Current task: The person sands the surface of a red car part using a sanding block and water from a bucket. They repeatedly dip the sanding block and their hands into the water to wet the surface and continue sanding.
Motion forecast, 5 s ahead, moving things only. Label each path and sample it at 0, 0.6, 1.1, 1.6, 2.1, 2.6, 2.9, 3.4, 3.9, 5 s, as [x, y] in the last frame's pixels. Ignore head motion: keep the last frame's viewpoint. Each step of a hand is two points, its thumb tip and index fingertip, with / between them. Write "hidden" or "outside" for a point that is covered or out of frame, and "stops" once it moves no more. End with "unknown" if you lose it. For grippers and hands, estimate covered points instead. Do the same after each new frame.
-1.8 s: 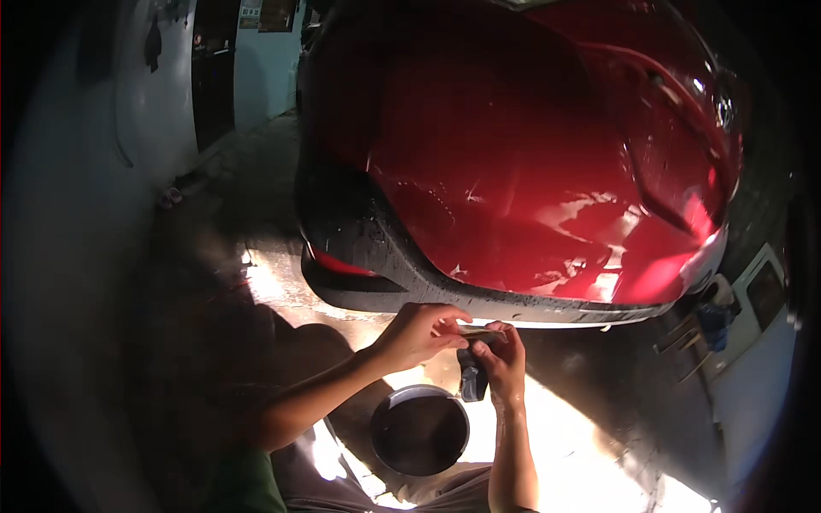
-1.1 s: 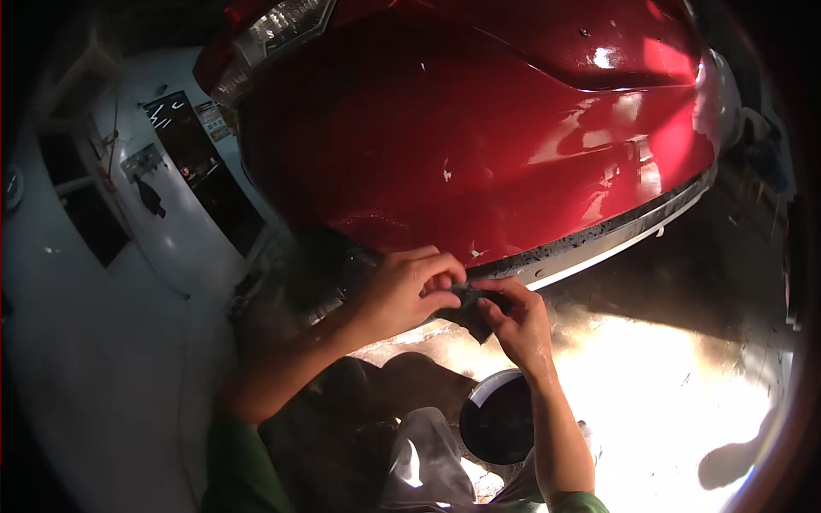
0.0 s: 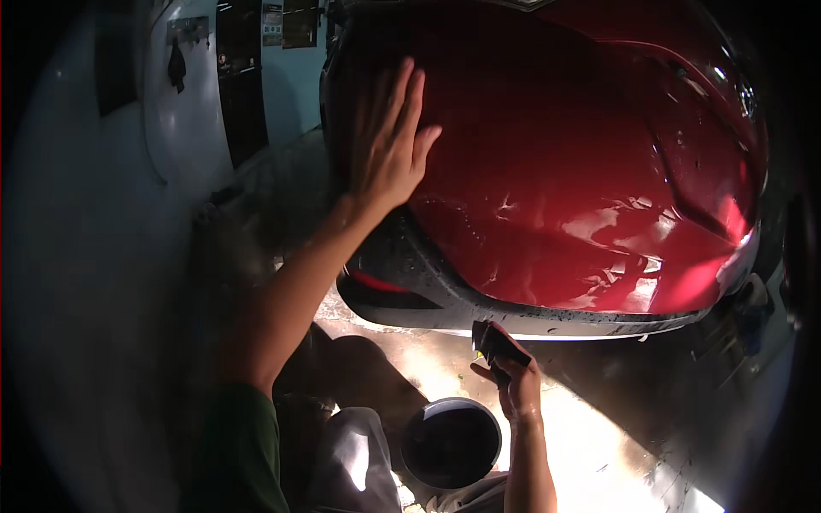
sanding block wrapped in dark sandpaper: [498, 345] [451, 154] [457, 87] [467, 90] [472, 127] [462, 75] [463, 107] [484, 46] [462, 105] [461, 105]
left hand: [428, 122]/[417, 68] [417, 177]/[413, 171] [424, 179]/[420, 177] [427, 181]/[422, 182] [426, 179]/[422, 185] stops
right hand: [496, 358]/[494, 323] [434, 169]/[419, 120] [432, 103]/[431, 48] [440, 104]/[437, 54] [445, 143]/[442, 92] [427, 93]/[430, 39] [431, 118]/[432, 60] [454, 55]/[452, 15] [436, 111]/[424, 58] [428, 120]/[427, 63]

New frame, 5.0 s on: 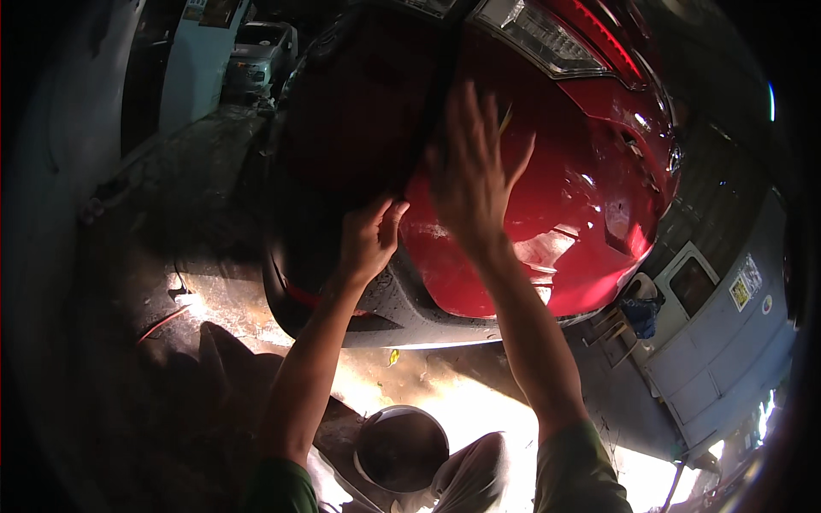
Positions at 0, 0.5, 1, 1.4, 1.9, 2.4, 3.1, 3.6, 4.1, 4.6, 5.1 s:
sanding block wrapped in dark sandpaper: [473, 141] [472, 155] [460, 175] [472, 142] [466, 153] [461, 175] [477, 211] [446, 326] [448, 415] [514, 368] [525, 199]
left hand: [404, 203]/[399, 209] [399, 200]/[394, 213] [397, 202]/[392, 214] [401, 204]/[397, 212] [401, 203]/[397, 215] [398, 203]/[393, 217] [400, 204]/[395, 214] [393, 195]/[394, 173] [513, 171]/[532, 129] [527, 209]/[565, 184] [503, 109]/[522, 78]
right hand: [431, 146]/[454, 92] [423, 168]/[448, 117] [427, 175]/[441, 122] [433, 142]/[459, 91] [420, 168]/[444, 117] [424, 176]/[451, 121] [463, 167]/[453, 121] [438, 298]/[427, 263] [443, 421]/[438, 399] [517, 370]/[520, 352] [492, 209]/[533, 183]

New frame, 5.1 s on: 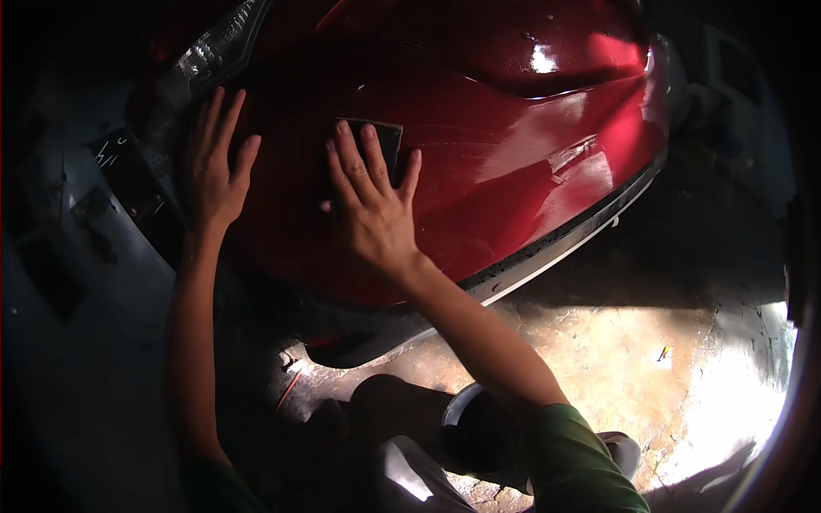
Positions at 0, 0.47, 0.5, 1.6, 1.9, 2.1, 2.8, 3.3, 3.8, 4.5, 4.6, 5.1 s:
sanding block wrapped in dark sandpaper: [369, 156] [304, 128] [326, 128] [474, 189] [422, 197] [446, 208] [357, 250] [354, 255] [337, 256] [506, 228] [576, 198] [552, 354]
left hand: [249, 135]/[239, 94] [245, 139]/[236, 100] [241, 143]/[231, 104] [242, 135]/[232, 102] [238, 137]/[226, 104] [239, 133]/[221, 104] [240, 141]/[221, 112] [228, 141]/[211, 118] [219, 163]/[194, 154] [214, 213]/[199, 223] [249, 198]/[214, 200] [483, 240]/[467, 200]
right hand: [349, 195]/[354, 140] [291, 169]/[290, 113] [310, 167]/[308, 110] [447, 237]/[427, 193] [436, 239]/[397, 215] [447, 247]/[404, 235] [387, 283]/[341, 266] [376, 297]/[339, 277] [366, 294]/[321, 273] [523, 241]/[493, 223] [592, 214]/[574, 191] [559, 346]/[551, 339]

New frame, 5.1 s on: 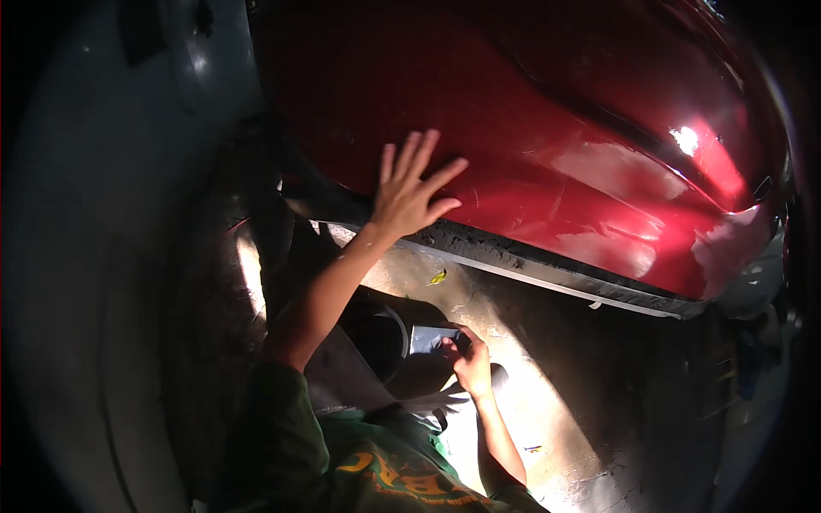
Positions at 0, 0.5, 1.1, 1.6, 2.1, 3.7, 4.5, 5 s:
sanding block wrapped in dark sandpaper: [437, 341] [390, 308] [396, 304] [409, 323] [383, 311] [400, 312] [398, 325] [416, 329]
dark wet rag: hidden hidden hidden hidden [370, 333] [609, 149] [488, 170] [365, 324]
left hand: [455, 199]/[458, 154] [373, 301]/[372, 275] [367, 347]/[359, 339] [354, 342]/[353, 342] [361, 309]/[366, 304] [573, 142]/[587, 122] [471, 170]/[483, 150] [367, 326]/[371, 310]
right hand: [448, 341]/[449, 331] [380, 319]/[383, 308] [386, 306]/[389, 301] [405, 326]/[409, 326] [384, 313]/[387, 303] [400, 317]/[405, 309] [412, 324]/[410, 321] [413, 328]/[420, 318]

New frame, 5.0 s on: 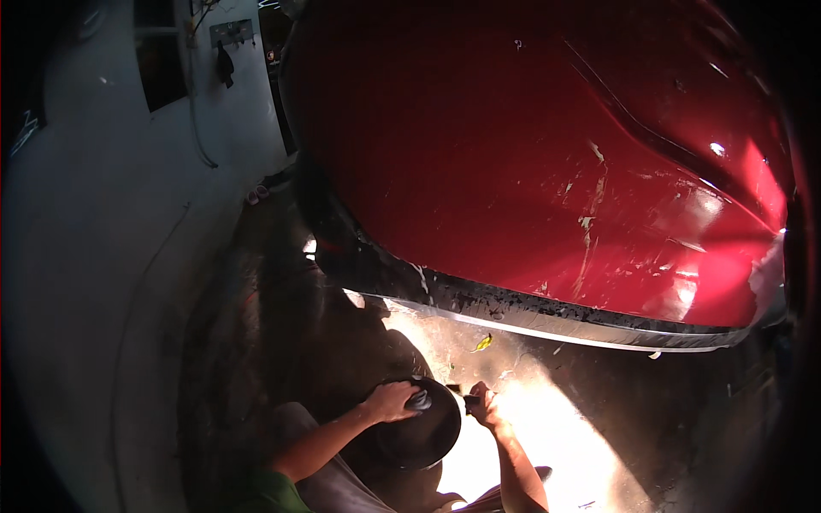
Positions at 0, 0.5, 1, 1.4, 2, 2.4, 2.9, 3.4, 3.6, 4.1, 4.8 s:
sanding block wrapped in dark sandpaper: [471, 401] [450, 398] [477, 385] [559, 393] [503, 171] [375, 135] [373, 154] [397, 183] [572, 202] [556, 148] [548, 119]
left hand: [420, 404]/[422, 385] [390, 72]/[353, 38] [564, 187]/[596, 140] [347, 34]/[337, 10] [348, 52]/[334, 18] [309, 57]/[304, 52] [308, 53]/[308, 50] [305, 55]/[306, 55] [305, 55]/[308, 57] [300, 64]/[305, 65] [295, 69]/[304, 78]
right hand: [467, 401]/[474, 390] [454, 402]/[459, 392] [474, 389]/[485, 376] [571, 405]/[566, 398] [503, 214]/[473, 159] [401, 169]/[370, 131] [394, 196]/[357, 157] [425, 224]/[389, 180] [560, 236]/[533, 191] [540, 185]/[522, 128] [543, 158]/[534, 88]

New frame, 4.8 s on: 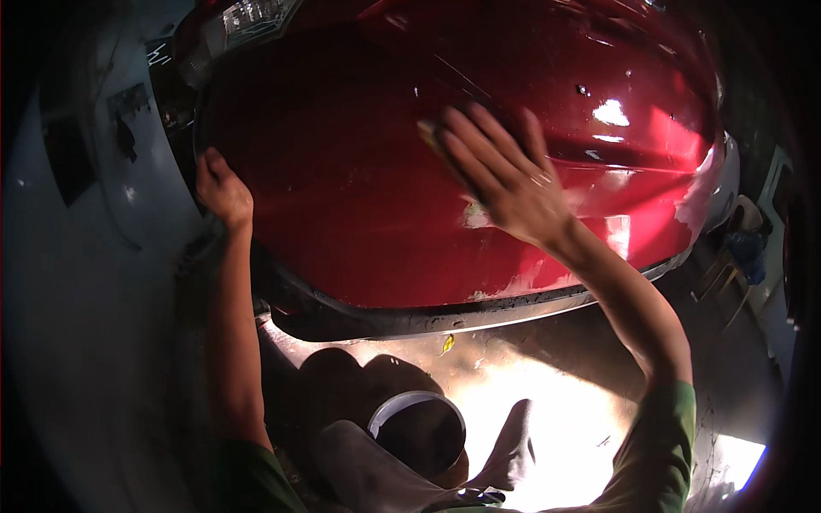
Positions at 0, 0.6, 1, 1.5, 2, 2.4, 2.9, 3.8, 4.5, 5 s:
sanding block wrapped in dark sandpaper: [464, 154] [346, 89] [413, 188] [562, 267] [461, 386] [480, 390] [391, 189] [318, 200] [432, 230] [385, 181]
left hand: [211, 148]/[219, 153] [220, 142]/[227, 146] [217, 144]/[228, 149] [231, 164]/[223, 161] [430, 398]/[428, 397] [446, 393]/[444, 386] [249, 201]/[234, 195] [257, 188]/[258, 183] [252, 192]/[254, 189] [249, 193]/[252, 190]
right hand: [464, 187]/[449, 131] [332, 140]/[323, 79] [430, 227]/[393, 184] [574, 295]/[567, 263] [472, 398]/[464, 384] [483, 394]/[461, 376] [411, 202]/[374, 173] [345, 214]/[303, 200] [446, 240]/[404, 231] [408, 201]/[367, 169]

